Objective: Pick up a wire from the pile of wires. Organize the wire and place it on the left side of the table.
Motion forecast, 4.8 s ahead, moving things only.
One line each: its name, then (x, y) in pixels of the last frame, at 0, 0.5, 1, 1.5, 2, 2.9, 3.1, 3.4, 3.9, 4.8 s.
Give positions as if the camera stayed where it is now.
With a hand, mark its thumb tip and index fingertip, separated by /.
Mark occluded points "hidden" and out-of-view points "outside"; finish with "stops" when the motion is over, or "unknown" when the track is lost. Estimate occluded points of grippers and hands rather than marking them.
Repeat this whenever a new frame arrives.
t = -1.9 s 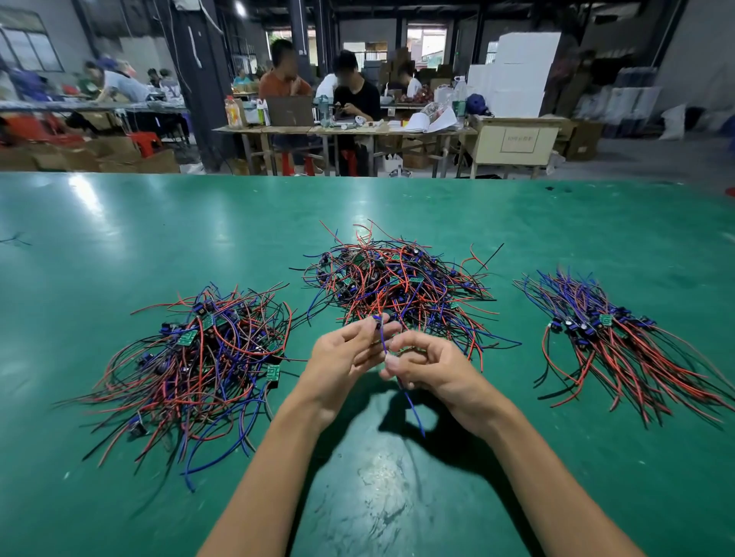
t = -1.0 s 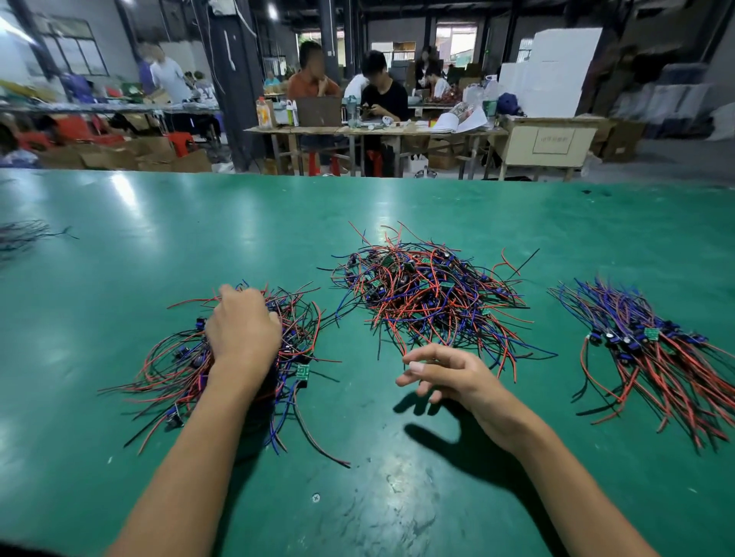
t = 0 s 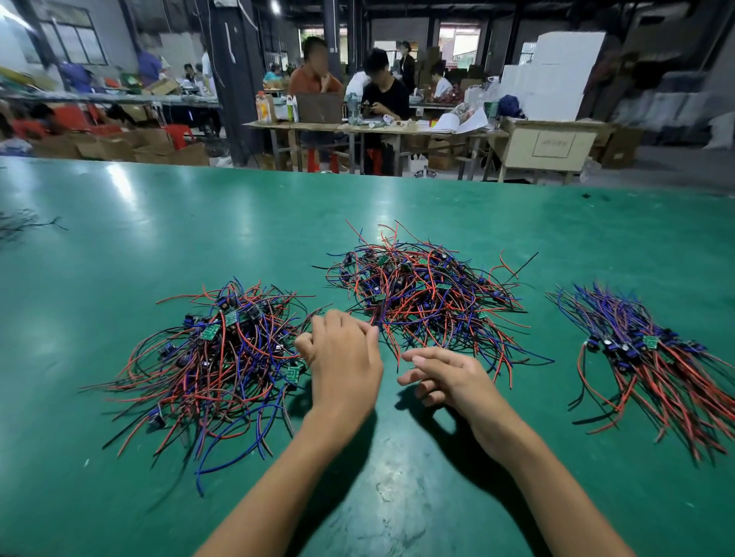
small circuit board with red, blue and black wires: hidden (417, 356) (406, 361) (262, 248) hidden hidden hidden hidden hidden hidden
left hand: (372, 322)/(370, 329) (424, 356)/(419, 362) (400, 324)/(419, 335) (261, 258)/(278, 264) (353, 317)/(336, 309) (315, 315)/(312, 294) (368, 276)/(367, 265) (387, 280)/(391, 271) (375, 259)/(383, 284) (300, 328)/(285, 300)
right hand: (413, 357)/(400, 357) (418, 349)/(409, 360) (394, 379)/(399, 385) (403, 359)/(391, 362) (398, 369)/(385, 372) (399, 374)/(383, 379) (399, 372)/(384, 377) (403, 367)/(388, 371) (420, 354)/(404, 355) (408, 348)/(393, 344)

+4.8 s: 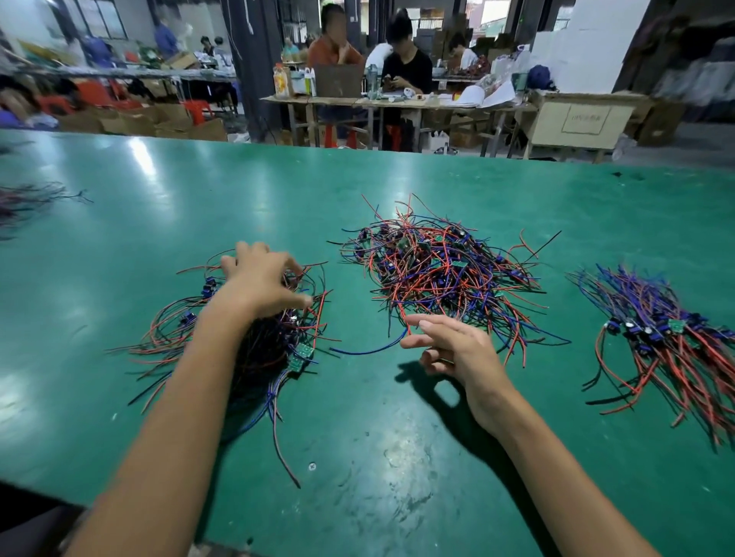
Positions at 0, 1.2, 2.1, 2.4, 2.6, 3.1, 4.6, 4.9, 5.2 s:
small circuit board with red, blue and black wires: hidden (450, 234) (434, 282) (418, 288) (424, 294) (429, 279) hidden hidden hidden
small circuit board with red, blue and black wires: hidden hidden hidden hidden hidden hidden (453, 314) (446, 309) (437, 302)
left hand: (313, 300)/(300, 272) (442, 245)/(452, 225) (447, 287)/(438, 274) (437, 292)/(421, 279) (444, 301)/(430, 283) (434, 287)/(434, 270) (443, 317)/(452, 288) (447, 317)/(447, 312) (443, 317)/(447, 294)
right hand: (420, 322)/(406, 318) (449, 328)/(438, 322) (456, 296)/(434, 289) (463, 298)/(450, 280) (469, 293)/(460, 299) (480, 289)/(477, 293) (481, 308)/(467, 309) (481, 301)/(464, 303) (539, 293)/(517, 296)

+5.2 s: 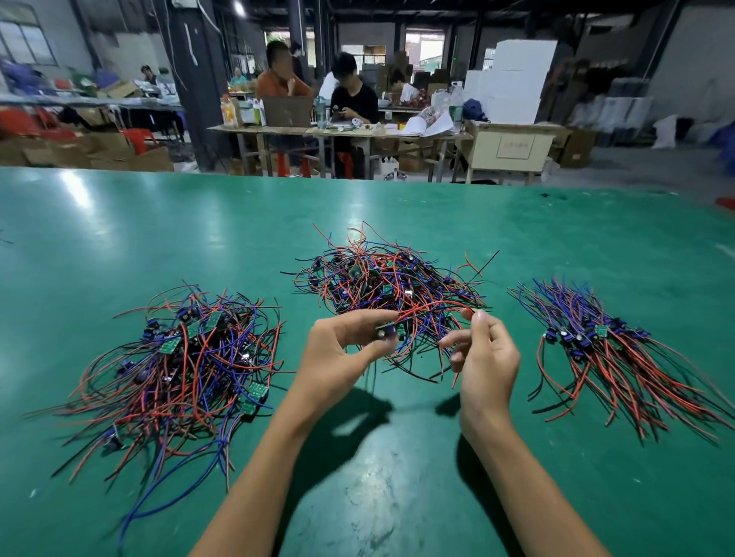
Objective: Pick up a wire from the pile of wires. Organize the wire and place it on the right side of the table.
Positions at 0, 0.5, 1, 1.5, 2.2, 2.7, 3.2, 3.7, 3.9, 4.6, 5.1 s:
small circuit board with red, blue and black wires: (388, 328) (387, 329) (407, 345) (398, 366) (394, 379) (397, 403) (371, 340) (378, 334) (381, 322) (435, 319) (404, 360)
left hand: (395, 342)/(396, 320) (380, 332)/(388, 331) (391, 370)/(394, 345) (404, 348)/(415, 355) (409, 365)/(411, 378) (426, 395)/(418, 406) (363, 311)/(385, 318) (363, 307)/(375, 316) (366, 302)/(375, 314) (355, 295)/(365, 302) (396, 336)/(409, 344)
right hand: (481, 312)/(462, 316) (410, 321)/(395, 330) (429, 321)/(423, 328) (404, 332)/(396, 335) (415, 342)/(395, 346) (459, 335)/(456, 331) (375, 364)/(377, 354) (394, 336)/(387, 337) (410, 324)/(399, 332) (445, 309)/(447, 317) (406, 331)/(405, 339)

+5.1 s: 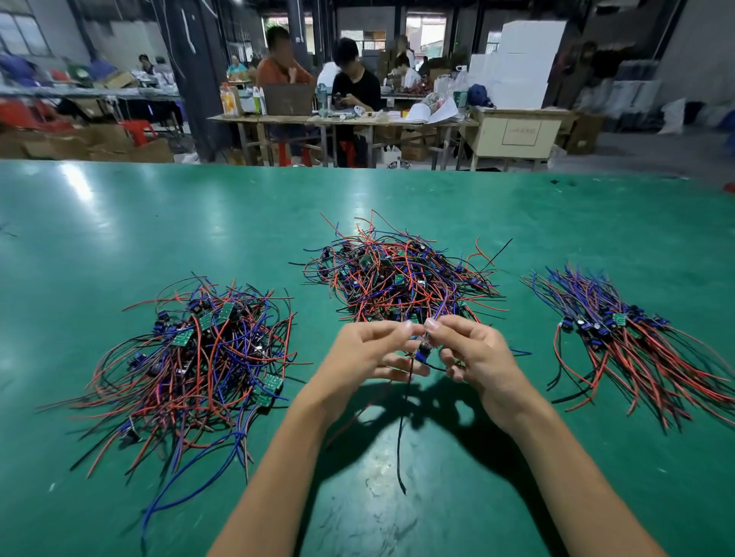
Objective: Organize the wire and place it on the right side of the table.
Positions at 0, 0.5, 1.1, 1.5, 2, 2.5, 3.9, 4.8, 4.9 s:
small circuit board with red, blue and black wires: (423, 350) (415, 362) (419, 391) (412, 375) (422, 350) (396, 310) (383, 295) (575, 272) (589, 288)
left hand: (414, 326)/(427, 334) (419, 345)/(434, 363) (430, 381)/(438, 401) (425, 359)/(433, 379) (403, 346)/(412, 348) (389, 310)/(392, 308) (358, 301)/(365, 293) (396, 341)/(405, 355) (395, 344)/(403, 364)
right hand: (424, 321)/(423, 329) (416, 330)/(396, 334) (458, 326)/(438, 320) (487, 298)/(471, 300) (505, 302)/(488, 299) (503, 285)/(489, 277) (427, 300)/(380, 308) (565, 250)/(554, 269) (580, 274)/(593, 294)

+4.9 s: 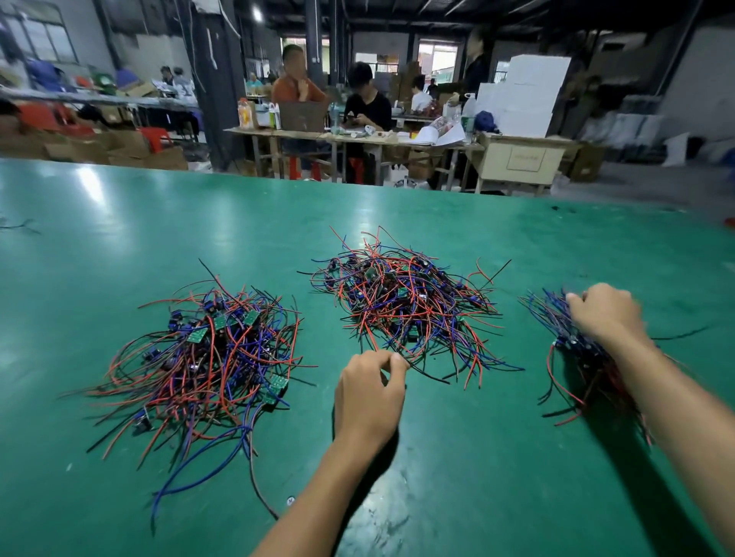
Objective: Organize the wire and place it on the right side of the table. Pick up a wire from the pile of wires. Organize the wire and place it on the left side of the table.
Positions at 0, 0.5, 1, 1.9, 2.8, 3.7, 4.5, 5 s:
small circuit board with red, blue and black wires: hidden (410, 316) (393, 329) (383, 345) (412, 356) (427, 336) (272, 269) hidden
left hand: (396, 352)/(402, 372) (384, 358)/(402, 367) (352, 336)/(364, 333) (373, 330)/(391, 343) (410, 372)/(409, 358) (406, 360)/(410, 355) (279, 296)/(288, 291) (265, 313)/(237, 303)
right hand: (573, 296)/(585, 316) (411, 304)/(416, 306) (405, 316)/(399, 319) (389, 363)/(388, 356) (422, 336)/(414, 344) (442, 326)/(430, 323) (423, 339)/(420, 326) (389, 374)/(394, 376)

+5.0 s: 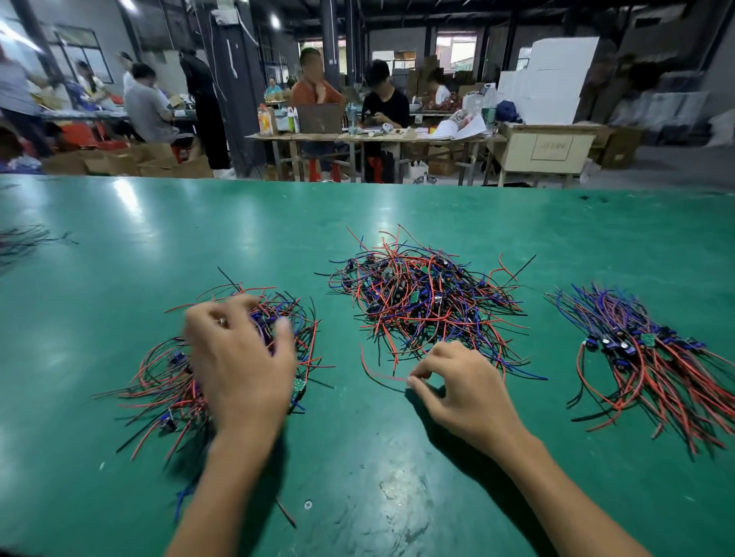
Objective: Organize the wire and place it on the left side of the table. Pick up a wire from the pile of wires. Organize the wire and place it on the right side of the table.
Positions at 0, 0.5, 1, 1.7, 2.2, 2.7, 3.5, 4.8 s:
loose red and black wire pieces: (379, 374) (349, 340) (371, 383) (378, 400) (273, 271) hidden hidden hidden
small circuit board with red, blue and black wires: hidden hidden hidden hidden (437, 352) (468, 365) (469, 364) (461, 369)
left hand: (280, 317)/(253, 307) (346, 346)/(360, 347) (370, 363)/(384, 370) (386, 379)/(398, 364) (254, 301)/(281, 272) (380, 365)/(393, 342) (458, 383)/(447, 391) (443, 367)/(440, 368)
right hand: (406, 377)/(412, 378) (436, 369)/(445, 370) (394, 384)/(398, 391) (440, 364)/(448, 384) (430, 355)/(438, 377) (475, 378)/(470, 364) (483, 365)/(492, 367) (476, 342)/(481, 356)

